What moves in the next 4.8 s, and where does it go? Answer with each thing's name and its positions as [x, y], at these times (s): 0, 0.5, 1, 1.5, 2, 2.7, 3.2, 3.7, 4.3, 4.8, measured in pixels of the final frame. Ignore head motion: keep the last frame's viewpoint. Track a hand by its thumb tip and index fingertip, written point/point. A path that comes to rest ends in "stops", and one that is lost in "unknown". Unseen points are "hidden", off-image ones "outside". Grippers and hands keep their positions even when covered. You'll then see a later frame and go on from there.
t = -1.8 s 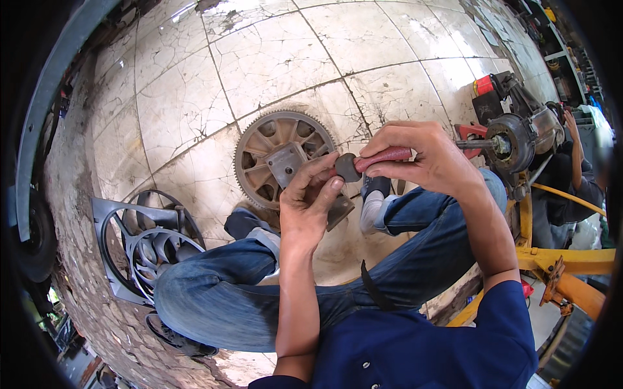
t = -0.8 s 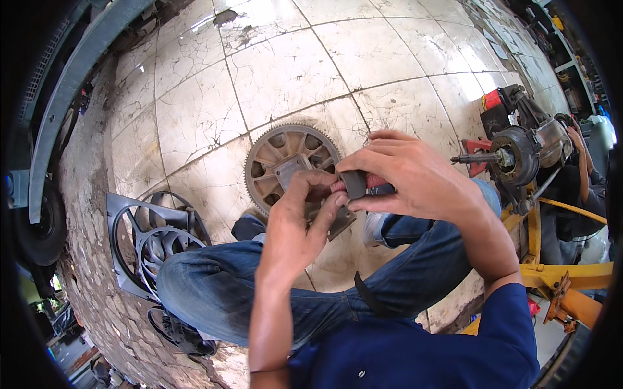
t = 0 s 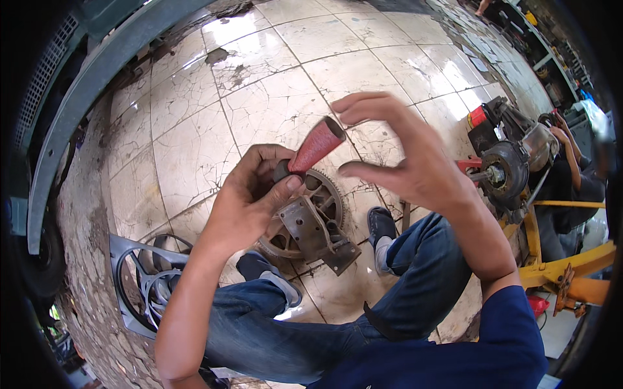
rolled red sandpaper: [310, 151] [305, 173] [307, 174] [313, 183] [323, 170] [333, 175] [325, 184] [317, 209] [332, 180] [326, 187]
black rubber bushing: [283, 173] [275, 191] [284, 193] [288, 207] hidden hidden [291, 193] [301, 189] [313, 185] [305, 191]
left hand: [297, 184]/[292, 155] [293, 195]/[305, 168] [308, 196]/[298, 186] [327, 199]/[316, 183] [333, 181]/[321, 163] [318, 181]/[319, 179] [323, 200]/[313, 173] [313, 191]/[326, 172] [325, 204]/[321, 177] [314, 210]/[315, 189]
right hand: [343, 171]/[336, 123] [351, 173]/[341, 158] [344, 176]/[343, 152] [340, 183]/[345, 175] [342, 161]/[349, 161] [347, 186]/[330, 165] [349, 193]/[335, 180] [353, 216]/[338, 210] [359, 188]/[342, 177] [350, 197]/[331, 185]

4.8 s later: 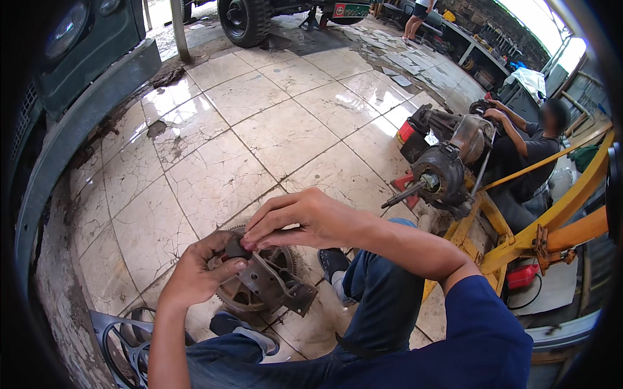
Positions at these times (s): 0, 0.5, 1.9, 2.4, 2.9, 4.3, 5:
rolled red sandpaper: [249, 243] [248, 234] [254, 235] [251, 238] [248, 238] [252, 238] [258, 226]
left hand: [246, 264]/[245, 246] [245, 257]/[232, 230] [252, 252]/[237, 230] [249, 264]/[237, 237] [243, 261]/[230, 237] [247, 262]/[240, 246] [238, 258]/[236, 248]
right hand: [267, 248]/[248, 242] [254, 233]/[243, 225] [265, 235]/[250, 224] [260, 240]/[245, 229] [258, 241]/[243, 228] stops

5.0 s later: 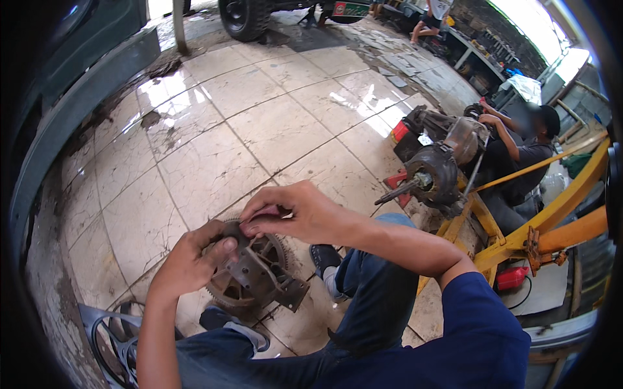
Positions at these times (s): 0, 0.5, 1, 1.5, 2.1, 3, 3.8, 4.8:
rolled red sandpaper: [261, 214] [261, 205] [281, 223] [266, 231] [271, 234] [263, 231] [252, 259] [259, 240]
black rubber bushing: [234, 231] [250, 211] [269, 224] [268, 231] [273, 232] [271, 227] [263, 256] [266, 235]
left hand: [239, 245]/[237, 236] [233, 235]/[226, 217] [245, 239]/[242, 226] [248, 246]/[241, 231] [243, 252]/[249, 226] [250, 240]/[246, 233] [259, 272]/[254, 262] [258, 253]/[248, 242]
right hand: [257, 230]/[247, 217] [272, 225]/[253, 184] [273, 248]/[260, 213] [273, 248]/[259, 220] [276, 253]/[271, 227] [274, 246]/[261, 215] [275, 269]/[252, 247] [271, 249]/[259, 223]

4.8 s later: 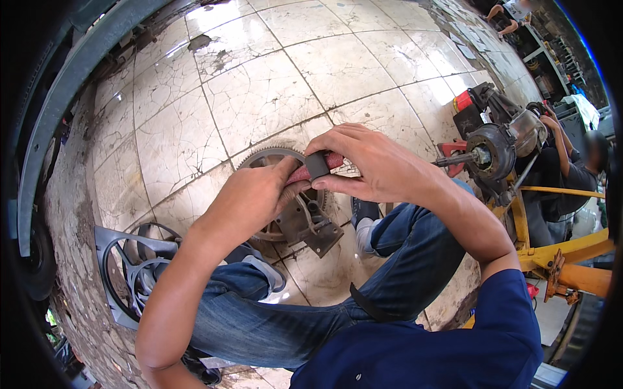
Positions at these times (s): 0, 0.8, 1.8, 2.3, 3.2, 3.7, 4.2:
rolled red sandpaper: [307, 171] [305, 168] [307, 157] [310, 152] [299, 157] [311, 131] [286, 139]
black rubber bushing: [316, 166] [317, 159] [319, 153] [317, 149] [314, 157] [324, 136] [297, 147]
left hand: [302, 187]/[292, 172] [306, 188]/[293, 177] [282, 181]/[283, 151] [280, 173]/[277, 150] [282, 177]/[280, 146] [266, 120]/[276, 128] [264, 117]/[263, 111]
right hand: [319, 185]/[311, 151] [327, 186]/[312, 148] [327, 176]/[312, 137] [325, 175]/[311, 133] [324, 179]/[310, 142] [326, 156]/[324, 119] [313, 192]/[290, 133]

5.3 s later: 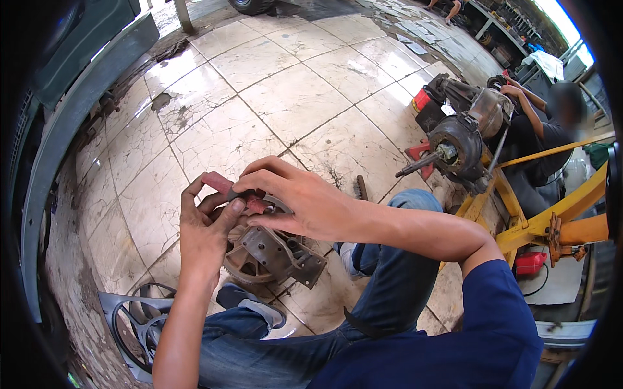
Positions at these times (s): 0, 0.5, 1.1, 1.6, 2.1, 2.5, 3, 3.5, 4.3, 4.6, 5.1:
rolled red sandpaper: [237, 194] [251, 194] [249, 204] [258, 202] [256, 208] [254, 212] [258, 208] [261, 185] [273, 173] [272, 188] [269, 182]
black rubber bushing: [239, 194] [257, 189] [255, 198] [261, 198] [261, 204] [260, 206] [261, 205] [266, 178] [268, 179] [262, 199] [260, 189]
left hand: [240, 202]/[208, 177] [243, 212]/[237, 197] [245, 223]/[241, 210] [251, 226]/[242, 208] [251, 230]/[241, 206] [250, 232]/[243, 213] [254, 232]/[247, 209] [250, 216]/[240, 195] [250, 212]/[242, 190] [251, 220]/[255, 210] [258, 216]/[249, 207]
right hand: [256, 223]/[239, 186] [260, 207]/[254, 175] [265, 217]/[246, 185] [272, 218]/[250, 175] [270, 222]/[249, 171] [271, 224]/[246, 166] [272, 225]/[245, 167] [270, 203]/[257, 140] [274, 201]/[270, 112] [272, 219]/[261, 114] [265, 211]/[267, 111]

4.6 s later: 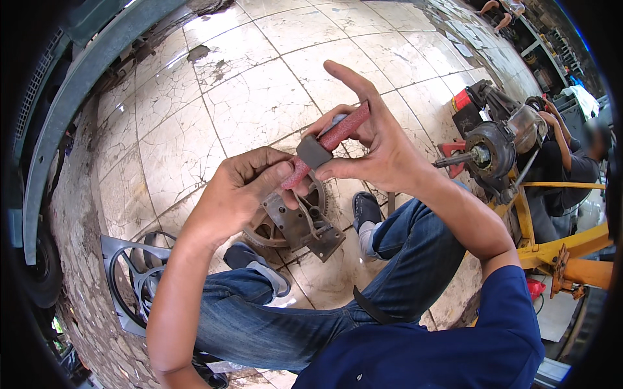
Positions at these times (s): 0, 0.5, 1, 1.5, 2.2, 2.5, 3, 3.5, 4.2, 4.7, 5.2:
rolled red sandpaper: [325, 144] [323, 136] [327, 135] [319, 142] [315, 148] [320, 145] [315, 146] [315, 152] [314, 150] [311, 159] [312, 151]
left hand: [295, 173]/[298, 165] [303, 171]/[294, 160] [291, 170]/[288, 174] [286, 175]/[284, 161] [301, 186]/[287, 170] [297, 178]/[285, 167] [296, 180]/[286, 166] [288, 190]/[286, 181] [287, 178]/[286, 159] [288, 179]/[286, 162] [282, 174]/[280, 158]
right hand: [319, 176]/[328, 66] [316, 166]/[333, 66] [314, 168]/[336, 67] [312, 174]/[323, 78] [312, 177]/[319, 81] [312, 182]/[320, 78] [312, 176]/[320, 78] [313, 184]/[317, 76] [316, 176]/[300, 131] [317, 181]/[302, 138] [320, 171]/[299, 137]

